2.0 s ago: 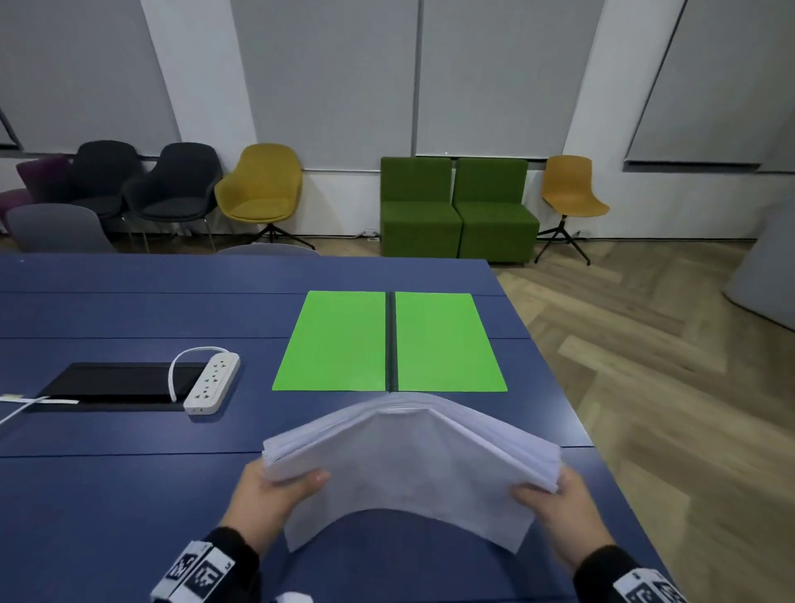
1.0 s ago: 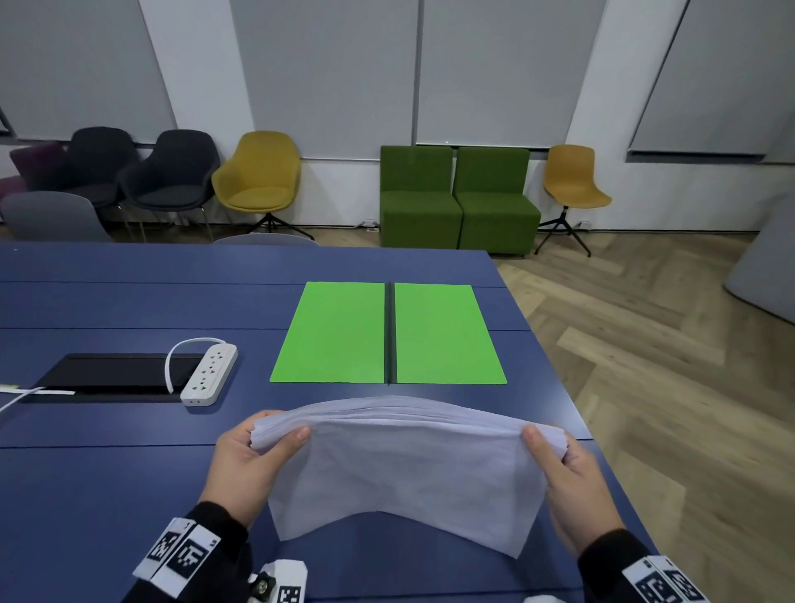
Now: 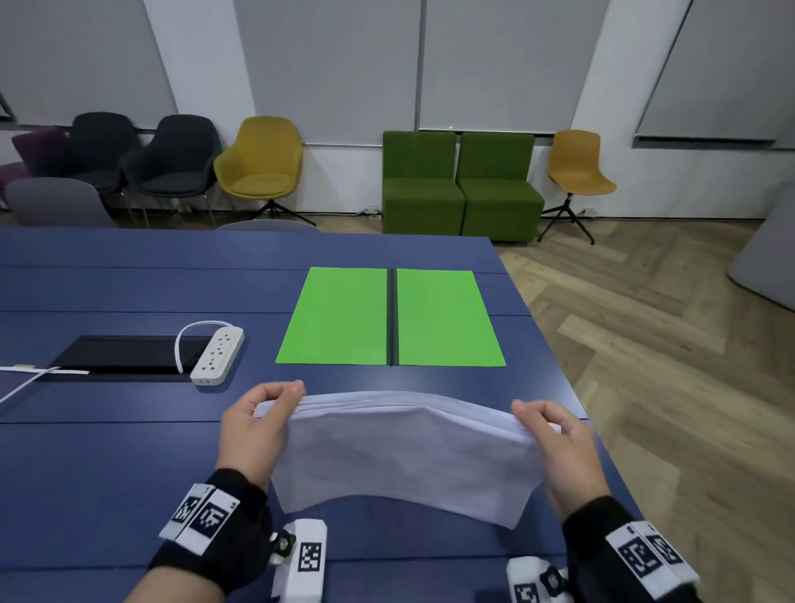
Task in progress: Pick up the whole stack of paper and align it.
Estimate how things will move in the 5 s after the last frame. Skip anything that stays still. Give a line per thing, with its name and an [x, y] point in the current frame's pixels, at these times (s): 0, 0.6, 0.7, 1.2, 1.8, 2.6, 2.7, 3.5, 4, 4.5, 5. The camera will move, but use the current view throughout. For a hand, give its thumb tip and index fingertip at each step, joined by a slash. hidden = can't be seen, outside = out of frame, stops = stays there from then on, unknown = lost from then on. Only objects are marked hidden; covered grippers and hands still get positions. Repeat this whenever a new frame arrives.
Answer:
stack of white paper: [405, 450] [404, 452] [406, 450] [413, 450] [414, 463] [401, 462] [396, 463] [434, 400] [430, 434] [426, 448] [427, 447]
left hand: [301, 386]/[305, 390] [318, 441]/[309, 397] [325, 437]/[316, 415] [332, 459]/[326, 424] [326, 474]/[328, 432] [330, 456]/[331, 428] [329, 457]/[330, 428] [387, 375]/[378, 335] [375, 393]/[380, 355] [349, 350]/[377, 357] [374, 395]/[380, 378]
right hand: [511, 401]/[521, 430] [505, 462]/[519, 427] [517, 464]/[515, 444] [524, 448]/[530, 437] [535, 464]/[537, 446] [416, 439]/[423, 420] [401, 437]/[407, 425] [487, 404]/[480, 378] [486, 404]/[484, 374] [508, 368]/[482, 379] [510, 376]/[474, 377]

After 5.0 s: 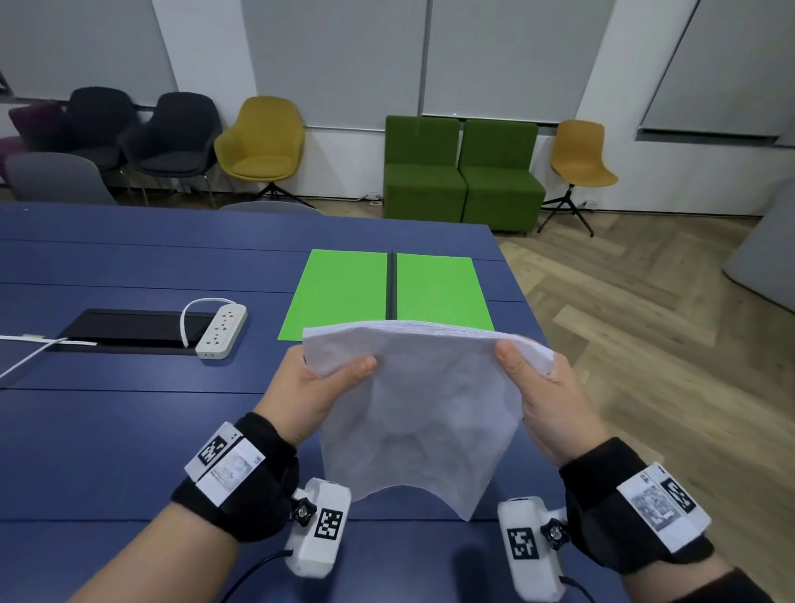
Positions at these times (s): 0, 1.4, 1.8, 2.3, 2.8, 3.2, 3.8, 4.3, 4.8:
stack of white paper: [422, 408] [404, 395] [419, 379] [429, 398] [438, 402] [442, 418] [436, 413] [422, 411] [425, 410]
left hand: [375, 361]/[381, 346] [357, 353]/[358, 341] [369, 358]/[369, 348] [388, 387]/[388, 358] [400, 371]/[395, 333] [377, 318]/[391, 324] [387, 351]/[392, 346] [345, 327]/[379, 334] [368, 320]/[373, 343]
right hand: [500, 343]/[468, 348] [479, 463]/[461, 448] [475, 441]/[468, 424] [468, 383]/[470, 358] [486, 376]/[484, 344] [537, 343]/[505, 350] [525, 332]/[497, 344] [504, 335]/[480, 344] [497, 341]/[479, 357]

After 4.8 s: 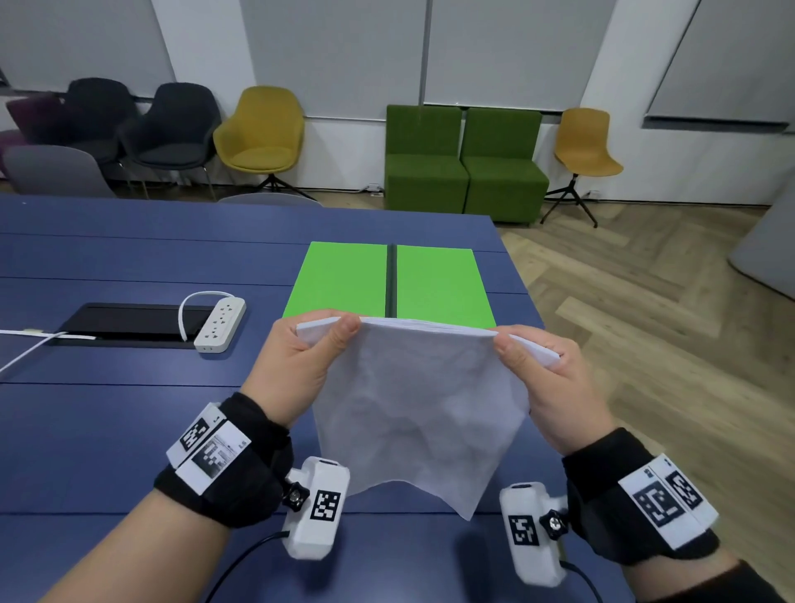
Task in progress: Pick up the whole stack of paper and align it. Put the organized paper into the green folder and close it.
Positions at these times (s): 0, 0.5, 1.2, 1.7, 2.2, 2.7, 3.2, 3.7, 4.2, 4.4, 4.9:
stack of white paper: [420, 405] [419, 409] [423, 390] [415, 355] [456, 366] [490, 352] [482, 349] [456, 415] [443, 415] stops
green folder: [391, 286] [391, 286] [391, 286] [391, 286] [391, 286] [386, 286] [381, 344] [372, 412] stops
left hand: [361, 313]/[368, 336] [383, 386]/[374, 353] [374, 441]/[378, 444] [380, 399]/[383, 389] [396, 353]/[388, 373] [397, 345]/[393, 329] [387, 433]/[389, 411] [366, 481]/[371, 468] [372, 459]/[368, 419] [375, 468]/[373, 421] [377, 508]/[374, 434]
right hand: [494, 335]/[476, 351] [467, 389]/[466, 381] [453, 445]/[452, 434] [467, 396]/[458, 384] [488, 410]/[485, 395] [510, 392]/[510, 382] [509, 389]/[509, 379] [501, 454]/[496, 439] [483, 446]/[480, 434] [479, 444]/[477, 433] [475, 445]/[480, 439]

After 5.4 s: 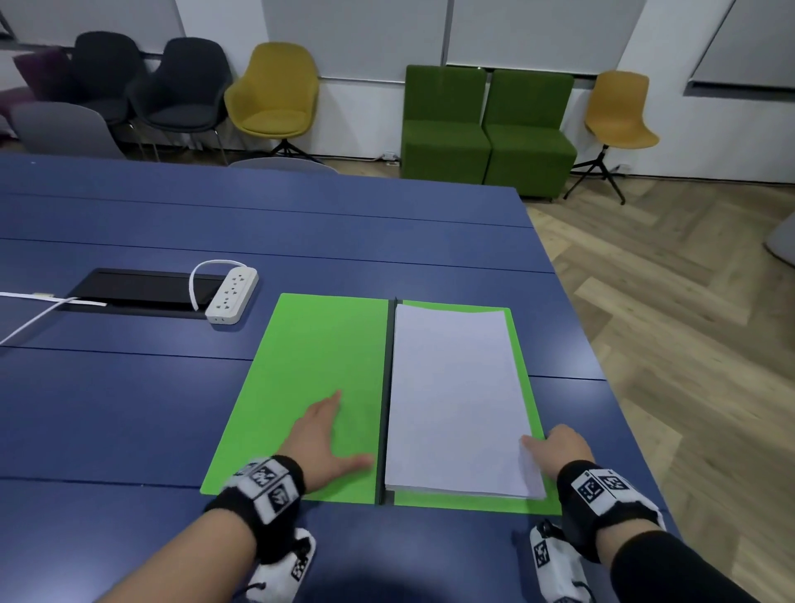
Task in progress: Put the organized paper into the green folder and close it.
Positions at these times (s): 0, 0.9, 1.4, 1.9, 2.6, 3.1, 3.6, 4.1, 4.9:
green folder: [386, 395] [394, 399] [439, 374] [470, 378] [470, 397] [466, 402] [430, 343] [422, 304] [425, 300]
left hand: [380, 463]/[335, 391] [284, 416]/[283, 376] [467, 417]/[452, 362] [562, 443]/[530, 403] [490, 487]/[471, 434] [421, 507]/[428, 445] [394, 422]/[400, 376] [367, 365]/[372, 342] [368, 356]/[373, 337]
right hand: [524, 438]/[543, 447] [529, 445]/[537, 444] [525, 451]/[536, 445] [542, 447]/[537, 444] [547, 444]/[537, 442] [526, 514]/[520, 460] [497, 417]/[482, 395] [479, 368]/[471, 358] [478, 364]/[478, 350]

